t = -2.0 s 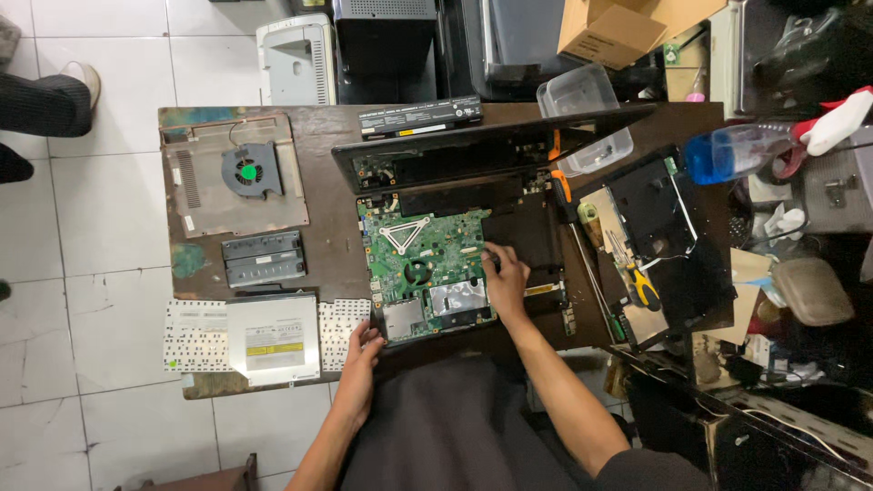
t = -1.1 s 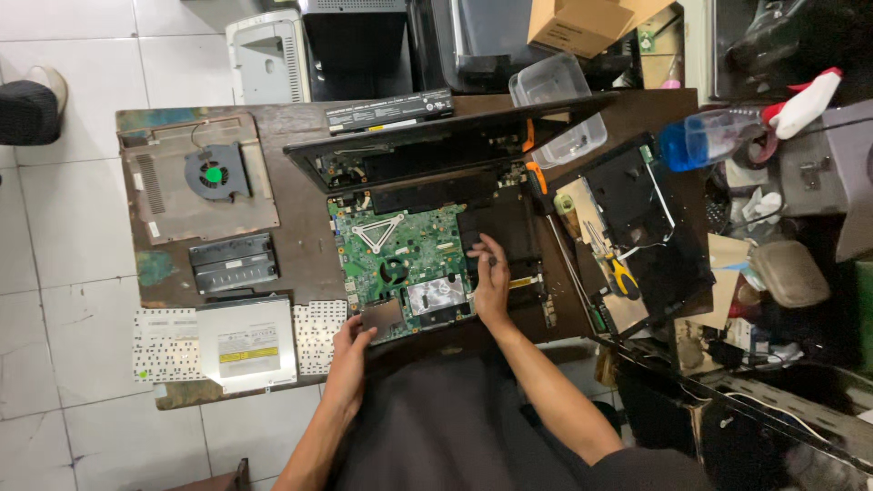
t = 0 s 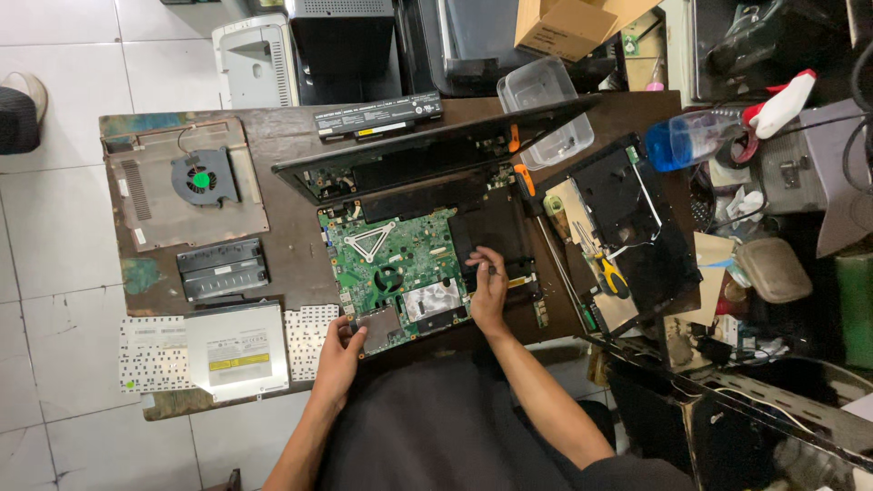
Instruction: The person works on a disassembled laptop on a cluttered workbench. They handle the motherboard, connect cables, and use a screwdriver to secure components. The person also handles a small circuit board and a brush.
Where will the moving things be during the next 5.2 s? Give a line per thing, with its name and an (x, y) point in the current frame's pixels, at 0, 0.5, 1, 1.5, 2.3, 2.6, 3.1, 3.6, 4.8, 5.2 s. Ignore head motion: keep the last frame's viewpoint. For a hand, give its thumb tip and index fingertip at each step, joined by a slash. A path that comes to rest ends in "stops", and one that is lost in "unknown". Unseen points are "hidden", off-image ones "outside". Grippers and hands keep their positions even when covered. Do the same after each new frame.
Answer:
thin metal screwdriver shaft: (490, 270) (490, 273) (490, 273) (511, 273) (475, 354) (473, 340) (464, 352) (457, 334) hidden hidden
left hand: (363, 328)/(355, 320) (364, 333)/(353, 320) (358, 333)/(350, 322) (360, 331)/(346, 317) (364, 330)/(348, 315) (364, 330)/(348, 315) (363, 330)/(348, 316) (363, 327)/(345, 311) (365, 328)/(335, 308) (357, 343)/(322, 319)
right hand: (486, 264)/(478, 251) (485, 265)/(477, 253) (485, 263)/(476, 254) (498, 263)/(487, 258) (467, 331)/(464, 325) (463, 323)/(466, 316) (463, 321)/(467, 322) (459, 326)/(465, 312) (464, 322)/(456, 310) (459, 318)/(453, 306)

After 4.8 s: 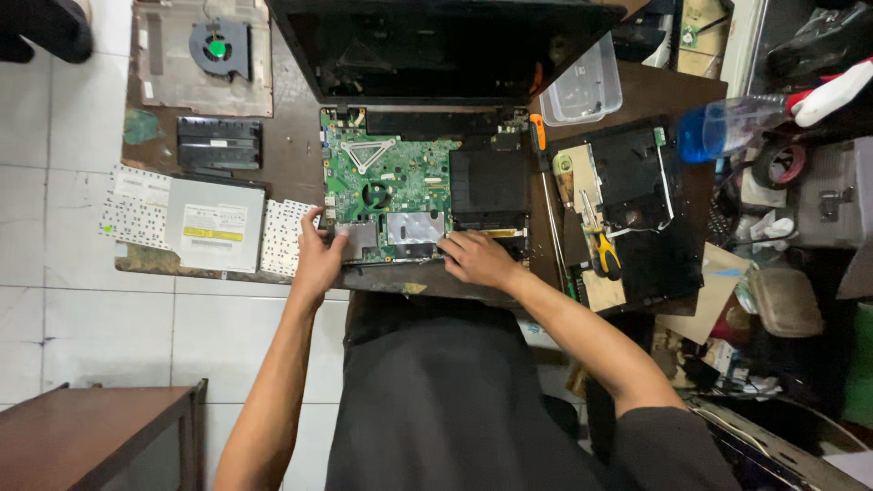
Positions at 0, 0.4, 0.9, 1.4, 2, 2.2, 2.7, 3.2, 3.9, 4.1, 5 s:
thin metal screwdriver shaft: hidden hidden hidden hidden (489, 169) (486, 197) stops
left hand: (346, 235)/(321, 209) (334, 245)/(306, 214) (353, 233)/(319, 187) (360, 207)/(349, 157) (364, 209)/(353, 158) (365, 211)/(352, 162) (375, 209)/(353, 163) (374, 206)/(348, 161) (372, 209)/(345, 162) (385, 218)/(360, 181) (387, 219)/(367, 189)
right hand: (446, 260)/(441, 246) (442, 254)/(438, 241) (437, 224)/(451, 199) (432, 188)/(437, 168) (498, 190)/(509, 167) (533, 203)/(552, 182) (566, 181)/(573, 169) (607, 258)/(617, 248) (518, 281)/(528, 272) (510, 274)/(519, 262) (502, 252)/(527, 222)

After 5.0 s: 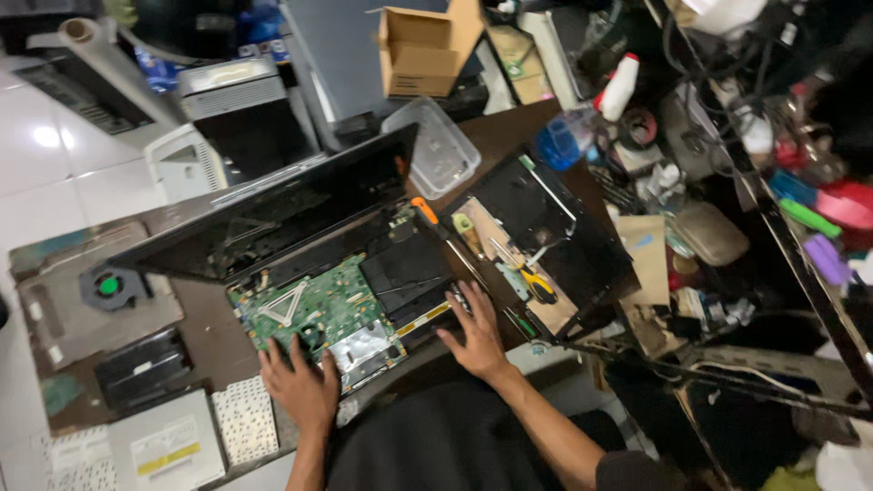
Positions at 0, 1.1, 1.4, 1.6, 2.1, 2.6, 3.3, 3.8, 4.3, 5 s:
black disassembled laptop: (336, 281) (336, 281) (344, 288) (351, 287) (346, 295) (293, 321) (332, 301) stops
wooden-handled brush: hidden hidden hidden hidden hidden (373, 201) hidden hidden hidden (393, 150)
left hand: (325, 353)/(294, 337) (320, 357)/(281, 338) (283, 337)/(245, 327) (267, 318)/(251, 322) (270, 331)/(244, 332) (209, 377)/(184, 378) (251, 333)/(227, 332) (257, 334)/(230, 329) (330, 327)/(328, 310) (460, 210)/(442, 179)
right hand: (439, 330)/(447, 294) (417, 337)/(418, 299) (426, 293)/(434, 257) (428, 268)/(442, 248) (422, 273)/(441, 254) (381, 299)/(396, 272) (413, 295)/(433, 270) (426, 276)/(434, 256) (377, 189)/(365, 185) (415, 184)/(416, 170)

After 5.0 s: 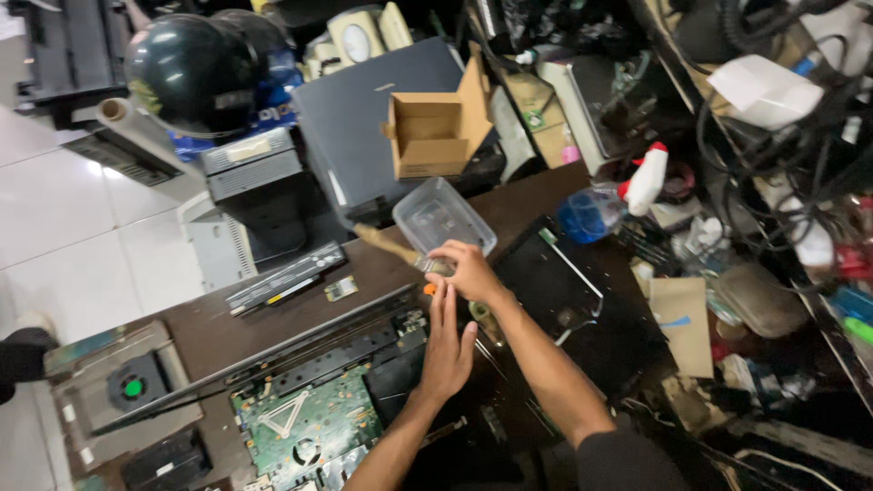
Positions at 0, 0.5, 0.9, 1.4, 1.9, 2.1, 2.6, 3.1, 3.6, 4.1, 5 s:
black disassembled laptop: (348, 385) (348, 385) (348, 385) (348, 385) (319, 414) (301, 434) (327, 415) (328, 412) (331, 408) (328, 407) (327, 414)
wooden-handled brush: (402, 252) (497, 377) (379, 449) (322, 483) (282, 487) outside (255, 457) (236, 460) (310, 482) outside outside
left hand: (471, 323)/(452, 286) (465, 409)/(458, 379) (348, 476)/(351, 458) outside/(276, 468) outside/(280, 488) outside outside/(281, 483) outside/(280, 481) outside/(282, 477) outside/(281, 480) outside/(250, 463)
right hand: (427, 276)/(429, 260) (457, 386)/(468, 372) (368, 459)/(361, 447) (315, 479)/(316, 469) (288, 466)/(290, 448) (265, 489)/(265, 485) (257, 439)/(267, 413) (247, 443)/(250, 412) (315, 462)/(308, 442) outside/(297, 471) (425, 489)/(431, 457)

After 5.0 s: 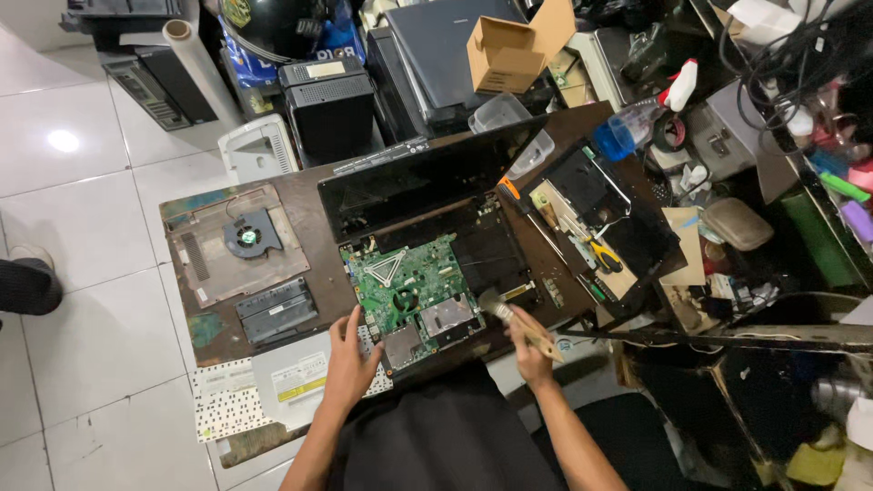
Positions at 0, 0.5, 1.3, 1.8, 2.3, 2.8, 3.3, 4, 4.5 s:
black disassembled laptop: (432, 261) (431, 262) (432, 261) (455, 243) (443, 252) (470, 240) (473, 246) (458, 282) (450, 284)
wooden-handled brush: (520, 325) (469, 362) (574, 262) (574, 146) (486, 260) (545, 243) (589, 207) (565, 250) (546, 269)
left hand: (381, 343)/(358, 307) (398, 345)/(370, 298) (341, 272)/(323, 267) (323, 188)/(336, 178) (311, 204)/(335, 196) (357, 238)/(355, 241) (372, 275)/(376, 282) (420, 378)/(390, 351) (434, 376)/(396, 362)
right hand: (513, 325)/(512, 308) (453, 361)/(443, 352) (567, 251)/(559, 256) (571, 114)/(555, 116) (493, 266)/(488, 264) (536, 258)/(544, 252) (605, 180)/(558, 190) (558, 272)/(550, 250) (543, 283)/(542, 261)

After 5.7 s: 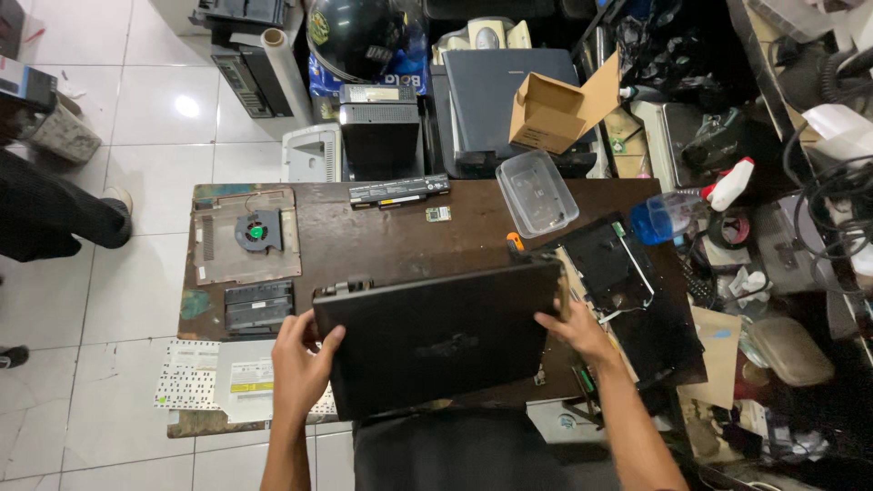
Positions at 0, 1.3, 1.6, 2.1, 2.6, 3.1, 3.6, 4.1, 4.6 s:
black disassembled laptop: (441, 338) (393, 314) (397, 307) (403, 306) (410, 308) (419, 294) (407, 305) stops
wooden-handled brush: (563, 293) (523, 317) (518, 315) (513, 309) (518, 320) (525, 298) (512, 313) (512, 313) (431, 363)
left hand: (339, 330)/(328, 315) (268, 349)/(267, 335) (274, 354)/(273, 341) (319, 354)/(303, 325) (344, 367)/(316, 340) (336, 335)/(325, 317) (331, 354)/(315, 334) (336, 359)/(319, 340) (350, 357)/(343, 338)
right hand: (535, 318)/(562, 317) (504, 309)/(494, 294) (504, 304)/(495, 289) (497, 316)/(498, 291) (507, 325)/(499, 305) (493, 306)/(507, 293) (489, 319)/(501, 308) (489, 320)/(501, 310) (443, 375)/(433, 353)

